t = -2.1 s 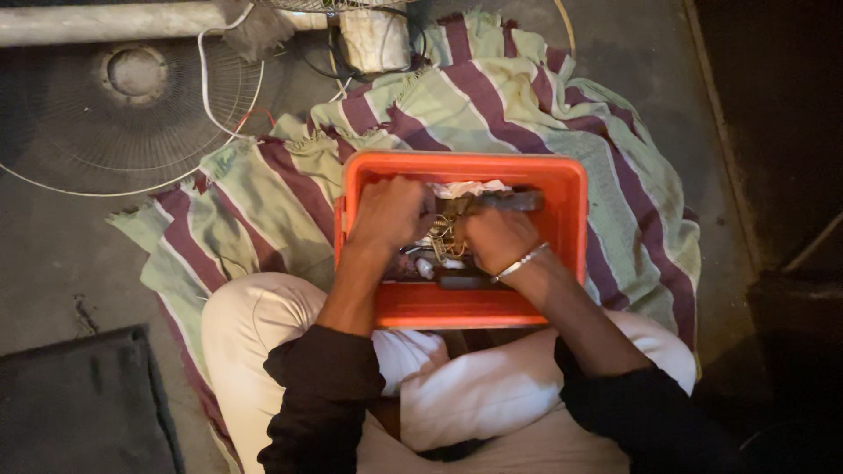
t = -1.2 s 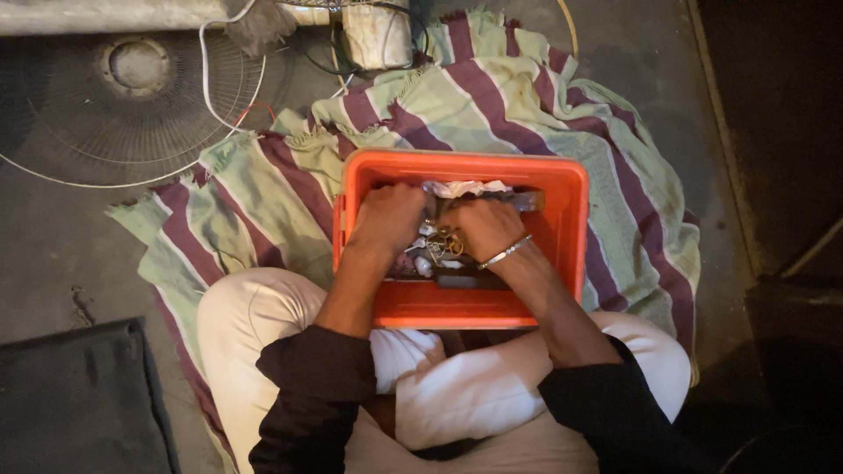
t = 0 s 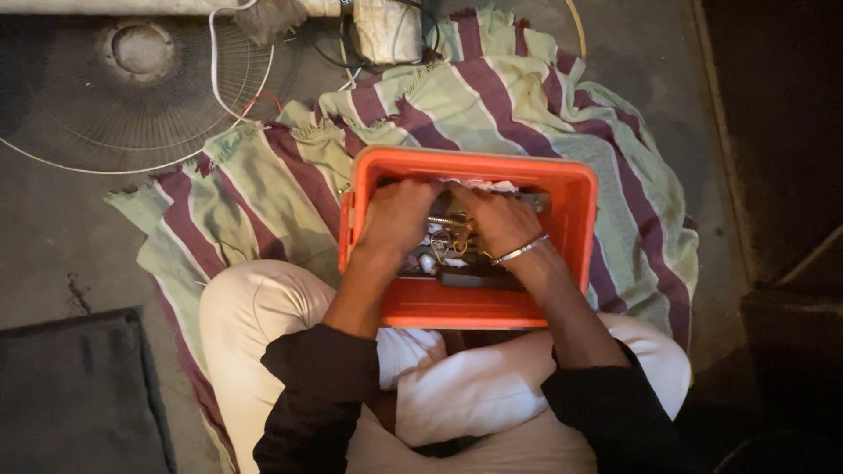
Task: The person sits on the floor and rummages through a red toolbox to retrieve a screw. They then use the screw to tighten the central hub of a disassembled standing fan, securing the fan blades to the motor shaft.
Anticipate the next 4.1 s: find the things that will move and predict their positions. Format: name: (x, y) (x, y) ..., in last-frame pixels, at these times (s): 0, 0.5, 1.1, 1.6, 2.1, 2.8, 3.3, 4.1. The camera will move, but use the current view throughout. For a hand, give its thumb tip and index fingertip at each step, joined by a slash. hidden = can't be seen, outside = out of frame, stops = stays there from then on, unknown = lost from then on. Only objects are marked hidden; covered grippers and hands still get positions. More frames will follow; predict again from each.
white rag: (477, 186) (477, 186) (477, 186) (477, 186) (444, 196) (458, 259) (476, 262) (485, 266)
bunch of metal hand tools: (454, 211) (460, 209) (467, 213) (474, 218) (448, 223) (482, 280) (487, 283) (488, 285)
left hand: (416, 206)/(441, 188) (428, 210)/(444, 184) (425, 212)/(441, 186) (437, 216)/(445, 194) (413, 259)/(415, 253) (426, 261)/(449, 211) (430, 286)/(444, 262) (477, 285)/(461, 261)
right hand: (474, 228)/(454, 183) (492, 235)/(475, 216) (507, 206)/(494, 197) (510, 206)/(497, 197) (488, 216)/(468, 201) (466, 270)/(466, 268) (498, 237)/(496, 220) (476, 216)/(460, 204)

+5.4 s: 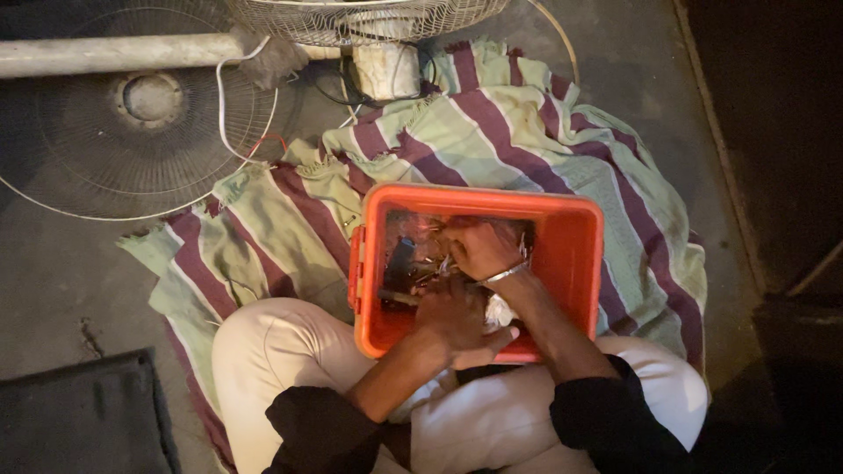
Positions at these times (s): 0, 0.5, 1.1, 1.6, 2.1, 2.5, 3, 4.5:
white rag: (499, 312) (502, 315) (502, 314) (505, 315) (505, 313) (511, 316) (505, 315) (497, 239)
bunch of metal hand tools: (421, 300) (418, 299) (417, 298) (417, 300) (415, 301) (411, 301) (477, 283) (483, 259)
left hand: (513, 335)/(471, 290) (515, 339)/(477, 286) (513, 334)/(485, 281) (511, 338)/(486, 287) (508, 332)/(482, 292) (487, 332)/(478, 294) (454, 326)/(471, 273) (450, 228)/(461, 215)
right hand: (455, 248)/(442, 238) (447, 252)/(430, 232) (475, 240)/(472, 230) (468, 234)/(461, 227) (480, 271)/(473, 252) (502, 267)/(498, 255) (539, 243)/(522, 230) (533, 239)/(518, 226)

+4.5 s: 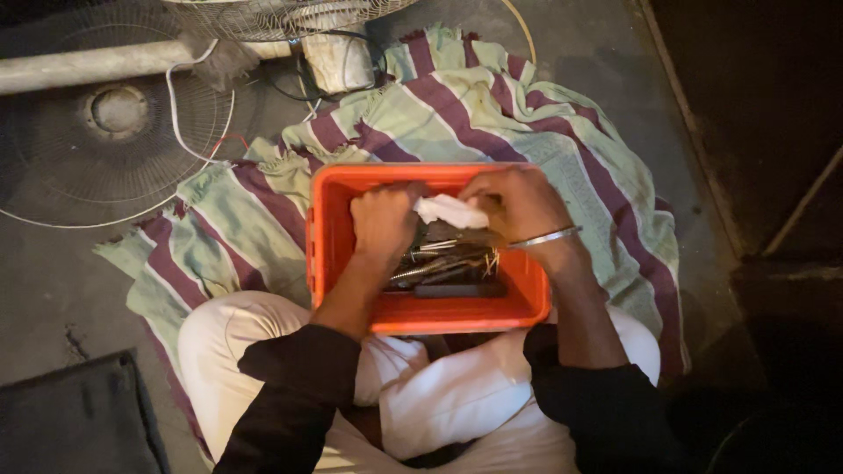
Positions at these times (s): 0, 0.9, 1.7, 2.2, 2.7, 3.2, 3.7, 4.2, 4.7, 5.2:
white rag: (450, 211) (483, 195) (443, 201) (436, 204) (422, 200) (436, 192) (446, 191) stops
bunch of metal hand tools: (445, 234) (443, 225) (462, 219) (460, 217) (459, 211) (440, 212) (442, 206) stops
left hand: (410, 206)/(420, 194) (425, 220)/(438, 210) (439, 277)/(441, 247) (447, 271)/(437, 255) (459, 235)/(441, 202) (422, 218)/(417, 209) (426, 220)/(420, 199) (418, 215)/(420, 200) (422, 214)/(420, 197) (419, 216)/(432, 185)
right hand: (479, 205)/(464, 194) (460, 233)/(447, 223) (462, 240)/(458, 196) (484, 221)/(455, 194) (459, 251)/(463, 201) (466, 240)/(473, 233) (429, 263)/(422, 246) (469, 248)/(452, 241) (471, 276)/(446, 258) (487, 259)/(467, 250)

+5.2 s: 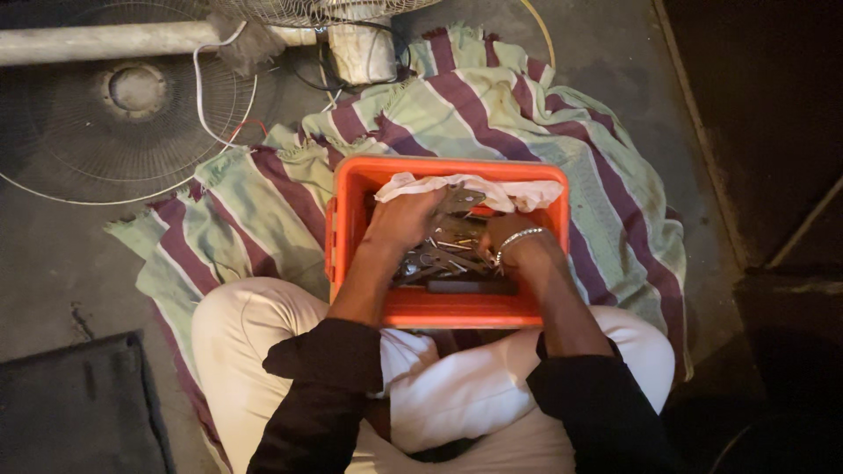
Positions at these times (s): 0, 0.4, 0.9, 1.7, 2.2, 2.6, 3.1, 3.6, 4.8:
right hand: (500, 259)/(480, 250) (505, 275)/(466, 256) (442, 266)/(436, 243) (443, 262)/(443, 240) (453, 263)/(439, 239) (499, 278)/(483, 269) (446, 265)/(443, 247) (453, 226)/(460, 224) (455, 268)/(435, 260)

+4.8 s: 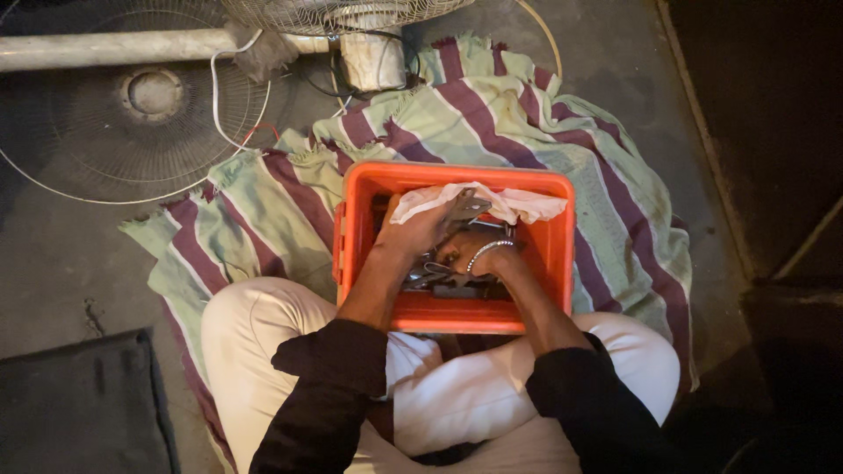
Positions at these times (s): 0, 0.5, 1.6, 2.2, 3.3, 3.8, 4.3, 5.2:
white rag: (477, 195) (473, 195) (470, 200) (465, 198) (461, 200) (460, 203) (453, 202) (453, 213)
bunch of metal hand tools: (465, 208) (462, 209) (459, 212) (458, 212) (455, 218) (457, 223) (459, 226) (479, 229)
left hand: (455, 204)/(463, 191) (455, 201)/(461, 190) (451, 200)/(457, 194) (445, 208)/(456, 186) (440, 228)/(446, 204) (440, 233)/(441, 197) (443, 232)/(444, 198) (453, 283)/(457, 263)
right hand: (459, 272)/(440, 263) (435, 272)/(434, 255) (507, 240)/(508, 237) (501, 234)/(505, 236) (466, 239)/(475, 231) (446, 271)/(449, 235) (498, 228)/(504, 219) (508, 208)/(515, 206)

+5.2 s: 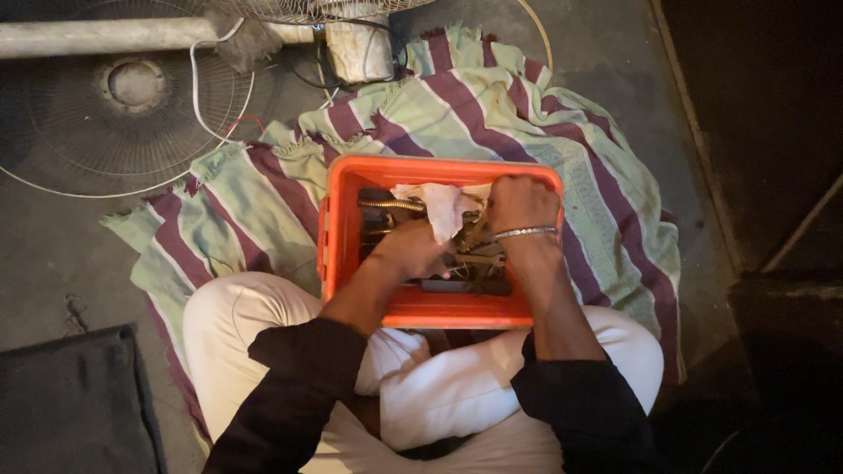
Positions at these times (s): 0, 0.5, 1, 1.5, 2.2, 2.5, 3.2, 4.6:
left hand: (443, 276)/(447, 255) (455, 243)/(450, 238) (442, 236)/(440, 224) (435, 270)/(439, 262) (444, 225)/(437, 220) (431, 228)/(426, 218) (444, 301)/(456, 271) (443, 252)/(460, 230)
right hand: (497, 199)/(505, 197) (487, 206)/(491, 199) (488, 229)/(491, 226) (496, 227)/(499, 224) stops

